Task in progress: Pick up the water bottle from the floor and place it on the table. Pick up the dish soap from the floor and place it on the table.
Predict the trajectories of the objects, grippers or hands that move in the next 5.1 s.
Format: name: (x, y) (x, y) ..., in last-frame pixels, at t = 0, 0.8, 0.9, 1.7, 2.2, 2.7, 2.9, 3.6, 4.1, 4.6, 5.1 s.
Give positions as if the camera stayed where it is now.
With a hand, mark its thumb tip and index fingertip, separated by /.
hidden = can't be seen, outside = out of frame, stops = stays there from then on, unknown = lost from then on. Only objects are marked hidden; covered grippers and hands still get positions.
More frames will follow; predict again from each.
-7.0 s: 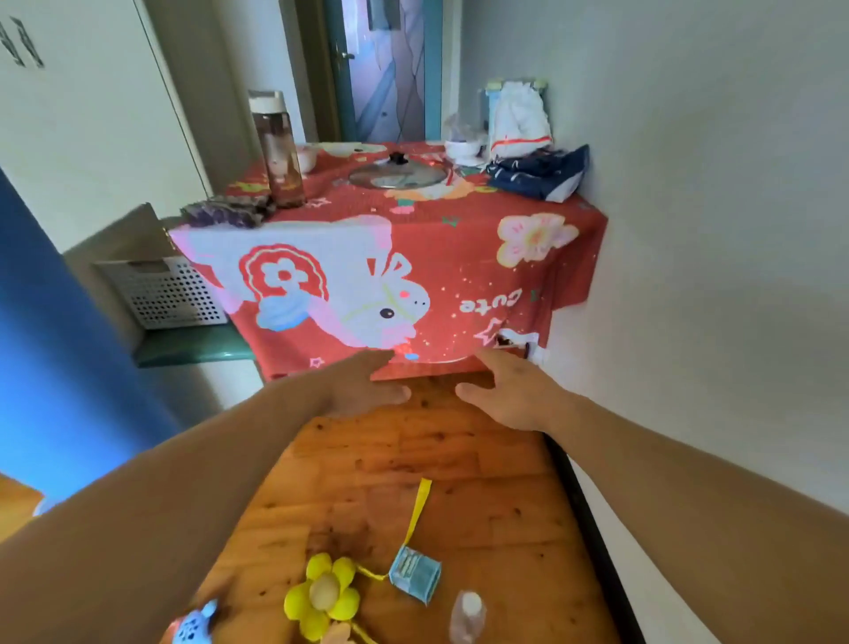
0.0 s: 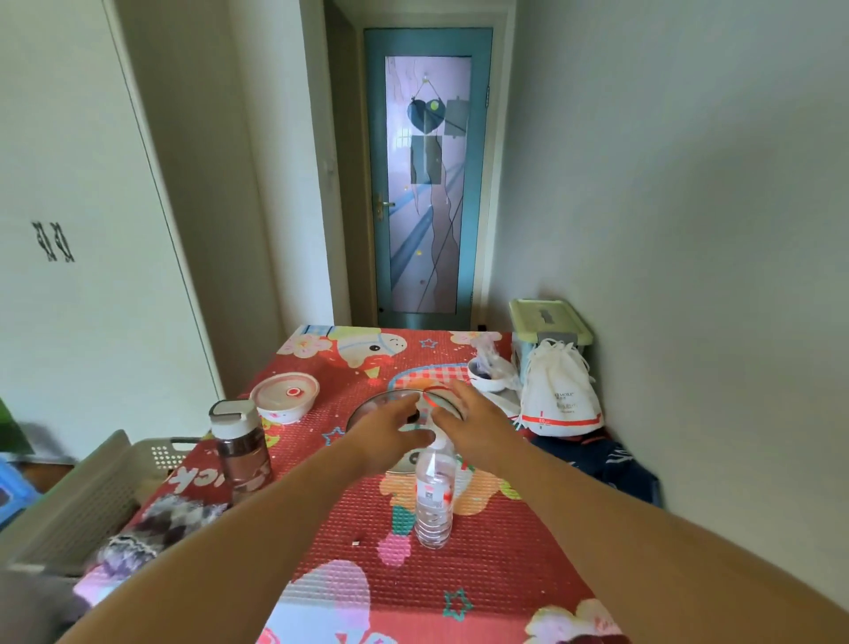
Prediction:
left hand: (434, 428)/(426, 390) (158, 583)/(214, 383) outside/(139, 465) unknown
right hand: (429, 403)/(433, 384) (178, 549)/(331, 351) unknown

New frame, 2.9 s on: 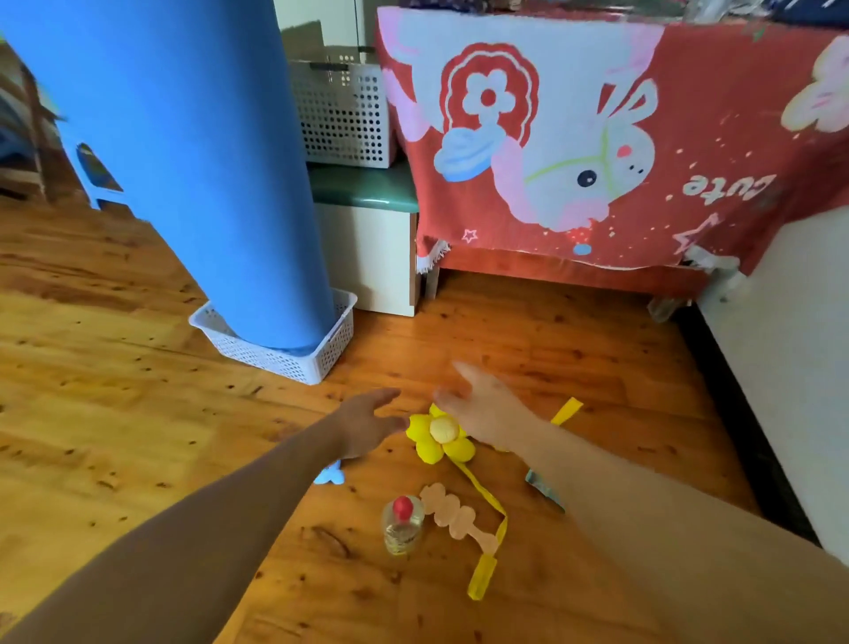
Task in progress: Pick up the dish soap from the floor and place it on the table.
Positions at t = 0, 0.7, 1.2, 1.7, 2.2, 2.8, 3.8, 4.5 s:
yellow dish soap bottle with red cap: (403, 524) (403, 524) (402, 530) (417, 441) outside hidden hidden outside
left hand: (409, 419)/(401, 386) (378, 540)/(384, 487) (406, 534)/(400, 492) (423, 433)/(417, 399) outside unknown
right hand: (431, 389)/(451, 359) (417, 511)/(407, 474) (398, 519)/(400, 489) (423, 407)/(416, 386) outside unknown

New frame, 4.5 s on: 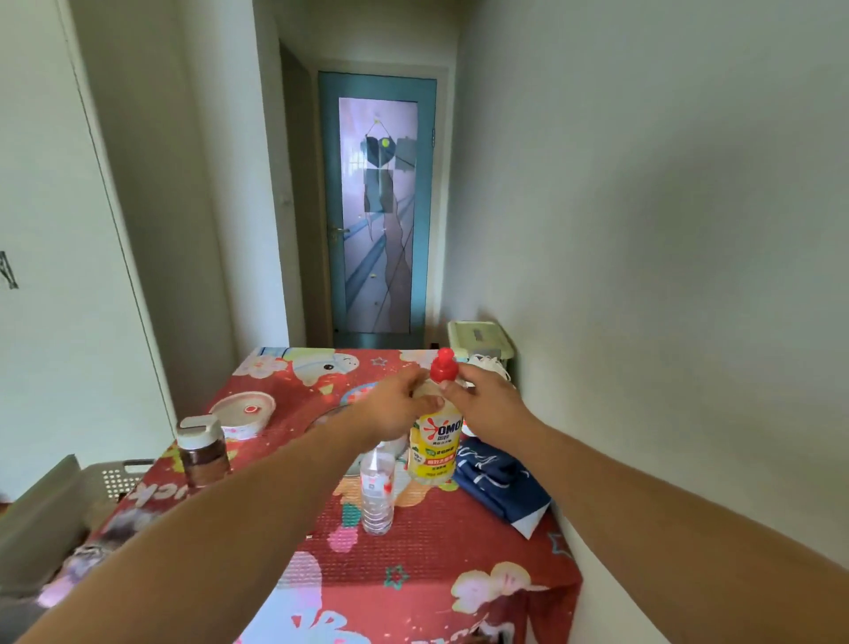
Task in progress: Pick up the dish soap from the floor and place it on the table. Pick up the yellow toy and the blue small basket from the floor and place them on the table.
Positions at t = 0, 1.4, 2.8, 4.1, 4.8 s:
yellow dish soap bottle with red cap: (435, 422) (447, 487) (438, 509) stops
left hand: (441, 398)/(443, 380) (441, 474)/(440, 435) outside/(259, 607) outside outside
right hand: (442, 379)/(436, 370) (448, 453)/(459, 431) outside/(360, 578) outside outside

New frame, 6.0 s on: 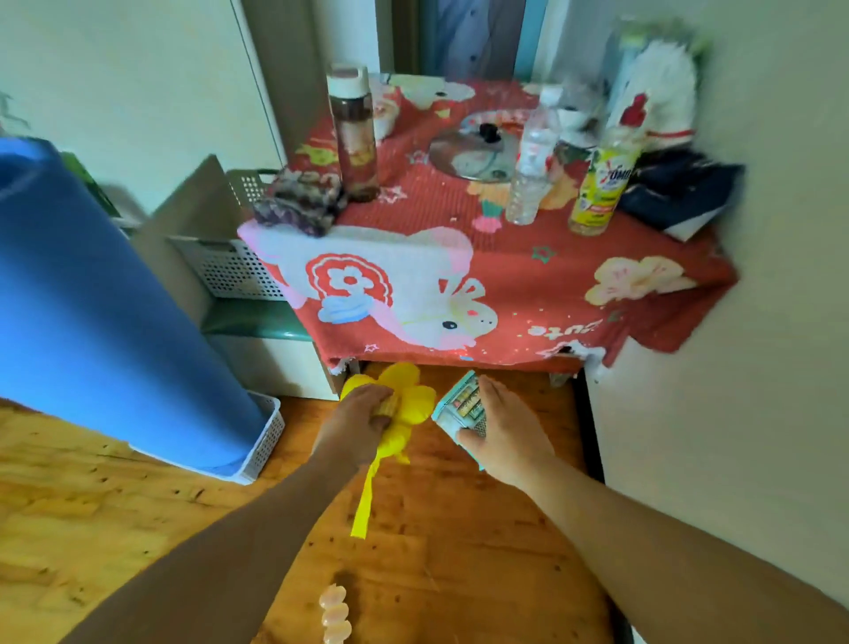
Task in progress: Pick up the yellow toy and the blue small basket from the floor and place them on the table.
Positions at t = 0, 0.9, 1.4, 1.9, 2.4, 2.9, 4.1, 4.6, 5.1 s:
yellow plush flower with ribbons: (389, 405) hidden hidden outside outside (425, 104) (435, 196) (429, 202) (429, 202)
small light blue house-shaped basket: (463, 413) hidden hidden outside outside (484, 97) (488, 205) (495, 211) (495, 211)
left hand: (384, 417)/(390, 388) outside outside outside outside (421, 108)/(424, 90) (446, 182)/(436, 160) (466, 74)/(457, 43) outside
right hand: (454, 422)/(479, 367) outside outside outside outside (482, 100)/(485, 58) (475, 179)/(483, 142) (493, 42)/(519, 2) outside

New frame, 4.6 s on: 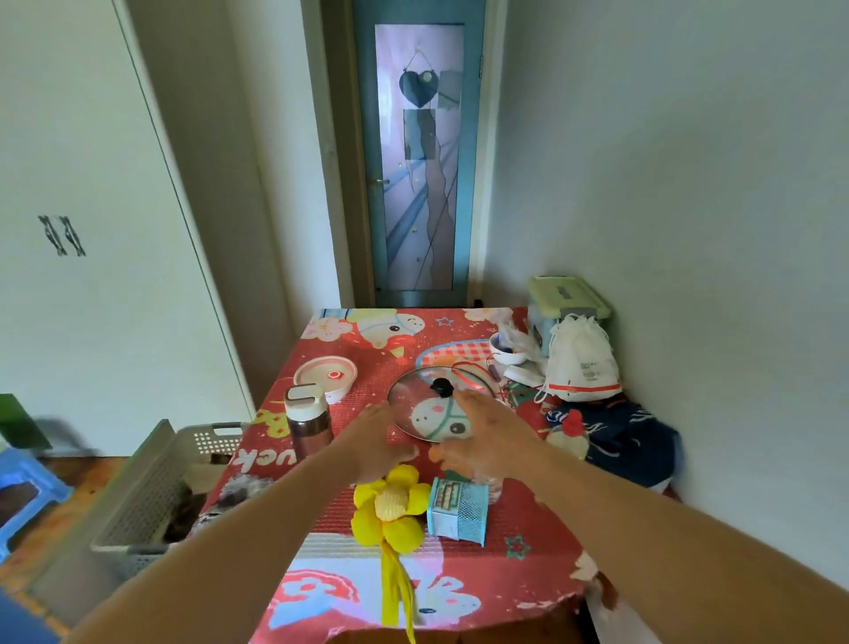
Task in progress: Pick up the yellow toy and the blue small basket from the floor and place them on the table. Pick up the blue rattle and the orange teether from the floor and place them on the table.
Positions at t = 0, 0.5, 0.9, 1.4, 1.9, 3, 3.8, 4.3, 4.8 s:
left hand: (415, 450)/(404, 406) (436, 506)/(427, 435) outside/(298, 637) outside outside outside outside outside outside
right hand: (437, 438)/(454, 384) (462, 481)/(474, 389) outside/(369, 553) outside outside outside outside outside outside

